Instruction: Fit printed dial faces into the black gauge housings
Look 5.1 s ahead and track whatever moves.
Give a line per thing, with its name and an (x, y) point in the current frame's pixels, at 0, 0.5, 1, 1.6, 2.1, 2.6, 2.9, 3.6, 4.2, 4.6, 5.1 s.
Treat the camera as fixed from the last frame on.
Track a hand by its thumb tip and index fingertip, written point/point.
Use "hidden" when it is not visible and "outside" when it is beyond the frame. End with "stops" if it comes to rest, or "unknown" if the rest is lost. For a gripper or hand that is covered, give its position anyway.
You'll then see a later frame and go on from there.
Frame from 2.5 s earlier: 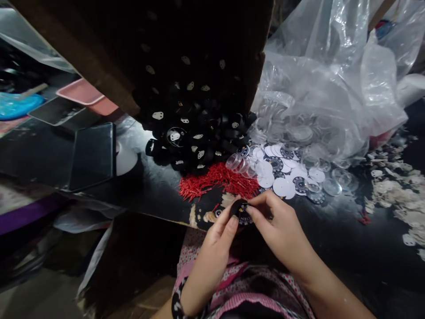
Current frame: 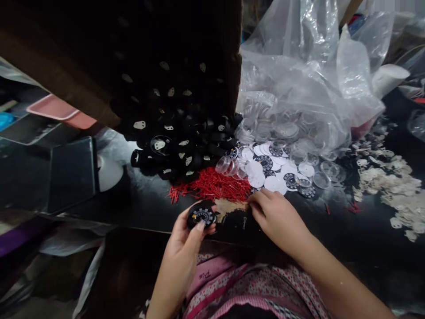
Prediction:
black round gauge housing: (201, 217) (214, 216) (225, 206) (239, 206) (238, 217) (235, 220) (233, 213) (232, 211) (230, 205) (242, 217) (167, 262)
printed dial face: (203, 216) (215, 216) (226, 205) (241, 206) hidden hidden hidden (233, 211) (230, 205) hidden hidden
red gauge needle: hidden hidden (243, 205) (244, 212) hidden hidden hidden (231, 210) hidden hidden hidden
clear plastic gauge cover: hidden hidden hidden hidden hidden hidden hidden (251, 170) (231, 204) hidden hidden
left hand: (204, 218)/(200, 205) (215, 216)/(216, 206) (227, 206)/(228, 196) (241, 212)/(238, 200) (242, 226)/(241, 211) (235, 228)/(237, 213) (235, 218)/(236, 203) (228, 209)/(230, 199) (223, 202)/(232, 196) (248, 220)/(248, 201) (174, 263)/(174, 243)
right hand: (253, 204)/(248, 205) (243, 200)/(244, 202) (244, 209)/(246, 207) (250, 212)/(249, 217) (250, 222)/(252, 233) (245, 227)/(252, 240) (243, 216)/(239, 218) (250, 173)/(254, 165) (242, 214)/(230, 205) (244, 191)/(248, 209) (245, 201)/(241, 208)

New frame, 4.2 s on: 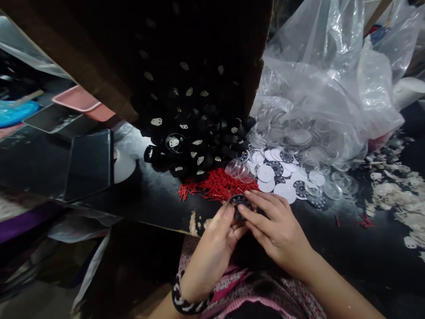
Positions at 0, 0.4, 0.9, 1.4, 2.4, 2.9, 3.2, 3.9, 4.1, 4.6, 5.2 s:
black round gauge housing: (240, 208) (251, 221) (171, 259) hidden hidden hidden hidden hidden hidden hidden hidden
black round gauge housing: hidden hidden hidden hidden (244, 220) (244, 205) (246, 211) (255, 206) (248, 201) (260, 213) (229, 221)
printed dial face: hidden hidden hidden hidden (287, 192) (262, 203) (265, 215) (278, 192) (280, 194) (264, 213) (229, 222)
left hand: (234, 204)/(242, 199) (257, 225)/(257, 206) (178, 261)/(178, 240) (180, 148)/(170, 125) (232, 213)/(244, 204) (233, 201)/(243, 189) (237, 209)/(246, 202) (240, 200)/(253, 194) (240, 200)/(249, 191) (260, 220)/(258, 202) (231, 222)/(229, 215)
right hand: (252, 218)/(240, 207) (256, 195)/(257, 214) (256, 205)/(250, 212) (252, 212)/(249, 219) (288, 193)/(287, 188) (266, 214)/(259, 193) (271, 213)/(269, 215) (286, 190)/(280, 189) (281, 197)/(278, 197) (267, 209)/(275, 214) (258, 198)/(260, 199)

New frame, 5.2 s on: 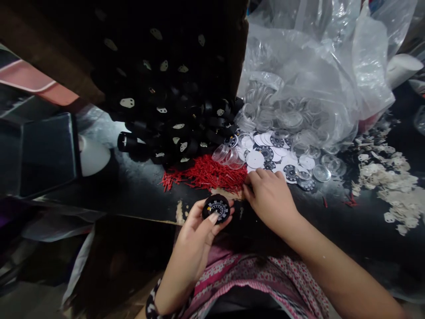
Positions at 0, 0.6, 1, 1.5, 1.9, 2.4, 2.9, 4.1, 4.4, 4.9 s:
black round gauge housing: (216, 209) (223, 201) (238, 196) (237, 203) (240, 203) (245, 199) (254, 205) (260, 219) (175, 253) hidden
printed dial face: (217, 210) (224, 201) (239, 196) (241, 197) (244, 198) (246, 199) (256, 205) hidden hidden hidden
red gauge needle: hidden (240, 201) (242, 202) hidden hidden hidden (255, 205) hidden hidden hidden
left hand: (218, 210)/(217, 203) (223, 201)/(227, 191) (236, 200)/(233, 184) (244, 212)/(242, 198) (242, 212)/(241, 195) (243, 204)/(243, 191) (245, 203)/(249, 192) (266, 220)/(269, 200) (182, 253)/(183, 231) (130, 135)/(113, 122)
right hand: (248, 184)/(250, 186) (245, 200)/(247, 201) (249, 203)/(247, 208) (251, 209)/(251, 220) (252, 212)/(256, 222) (255, 201)/(253, 207) (306, 170)/(307, 162) (253, 210)/(260, 215) (244, 216)/(237, 209) (243, 204)/(239, 205)

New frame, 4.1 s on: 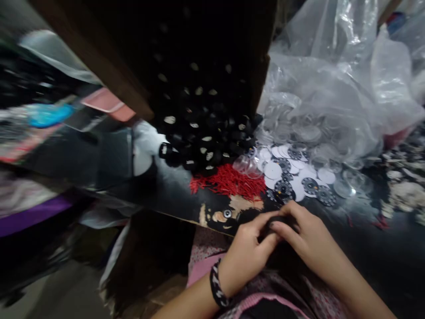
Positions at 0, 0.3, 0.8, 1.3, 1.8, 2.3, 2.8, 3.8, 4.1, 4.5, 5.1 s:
black round gauge housing: (276, 226) (196, 250) hidden hidden hidden hidden hidden hidden hidden hidden hidden
black round gauge housing: (166, 152) (166, 152) (160, 148) (236, 222) (246, 211) (255, 207) (250, 225) (237, 212) (251, 207) (250, 210) (253, 215)
printed dial face: hidden hidden hidden hidden (271, 200) (260, 209) (251, 226) (239, 213) (253, 207) hidden hidden
left hand: (282, 228)/(285, 209) (202, 251)/(203, 231) (168, 145)/(157, 135) (238, 222)/(236, 202) (232, 196)/(245, 193) (252, 211)/(255, 197) (250, 227)/(250, 213) (237, 212)/(237, 197) (253, 210)/(252, 196) (254, 217)/(255, 205) (255, 222)/(257, 206)
right hand: (270, 217)/(276, 223) (261, 221)/(254, 214) (260, 211)/(256, 212) (243, 231)/(238, 204) (278, 196)/(277, 192) (266, 202)/(267, 203) (264, 221)/(259, 215) (262, 212)/(263, 218) (262, 213)/(260, 219) (263, 218)/(263, 228) (263, 222)/(267, 236)

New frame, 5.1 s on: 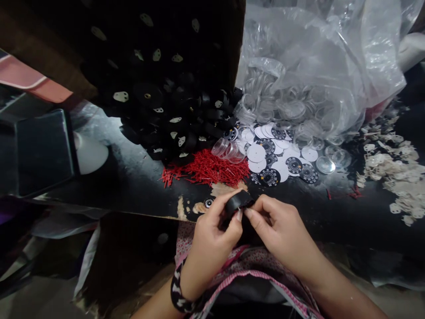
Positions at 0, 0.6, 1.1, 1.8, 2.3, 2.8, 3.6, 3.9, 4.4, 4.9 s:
black round gauge housing: (238, 203) (245, 198) (250, 202) (254, 201) (257, 206) hidden hidden hidden hidden hidden
black round gauge housing: hidden hidden hidden hidden hidden hidden (240, 197) (232, 201) (232, 189) (244, 192)
printed dial face: hidden hidden hidden hidden hidden hidden hidden (268, 176) (260, 185) (249, 193)
clear plastic gauge cover: hidden hidden (331, 153) (258, 203) hidden hidden hidden hidden hidden hidden
left hand: (239, 211)/(241, 193) (246, 204)/(242, 189) (254, 197)/(253, 192) (252, 198)/(257, 186) (263, 206)/(262, 192) unknown
right hand: (248, 210)/(253, 225) (262, 198)/(261, 202) (335, 159)/(342, 147) (270, 199)/(253, 186) (261, 180)/(260, 200) (328, 191)/(323, 190) (245, 206)/(245, 194) (263, 191)/(260, 176) (272, 179)/(268, 179) (253, 186)/(256, 188)

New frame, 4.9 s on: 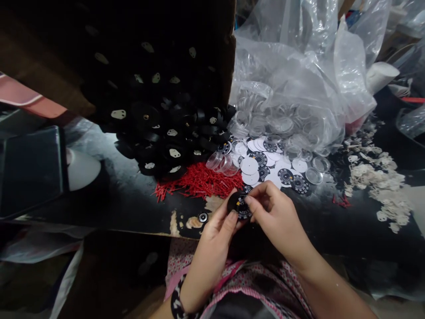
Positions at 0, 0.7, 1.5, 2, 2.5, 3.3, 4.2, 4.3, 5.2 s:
black round gauge housing: (238, 205) (220, 225) (212, 206) (231, 202) (230, 214) (238, 205) (247, 205) (244, 209) (144, 273)
printed dial face: (243, 206) (222, 226) (212, 206) (233, 202) hidden hidden (247, 206) (246, 210) hidden
red gauge needle: hidden hidden (232, 206) (236, 208) (239, 207) (242, 206) (246, 204) (245, 208) hidden
clear plastic gauge cover: hidden hidden hidden hidden hidden hidden (288, 189) (247, 209) hidden
left hand: (235, 210)/(235, 194) (223, 230)/(222, 213) (214, 206)/(218, 195) (233, 208)/(231, 194) (233, 221)/(233, 205) (238, 213)/(236, 195) (233, 203)/(247, 201) (236, 205)/(246, 198) (164, 269)/(158, 246)
right hand: (247, 199)/(250, 201) (241, 218)/(235, 213) (236, 205)/(237, 207) (240, 209)/(239, 214) (243, 218)/(247, 232) (248, 207)/(247, 214) (295, 188)/(289, 173) (268, 206)/(256, 188) (238, 211)/(231, 215)

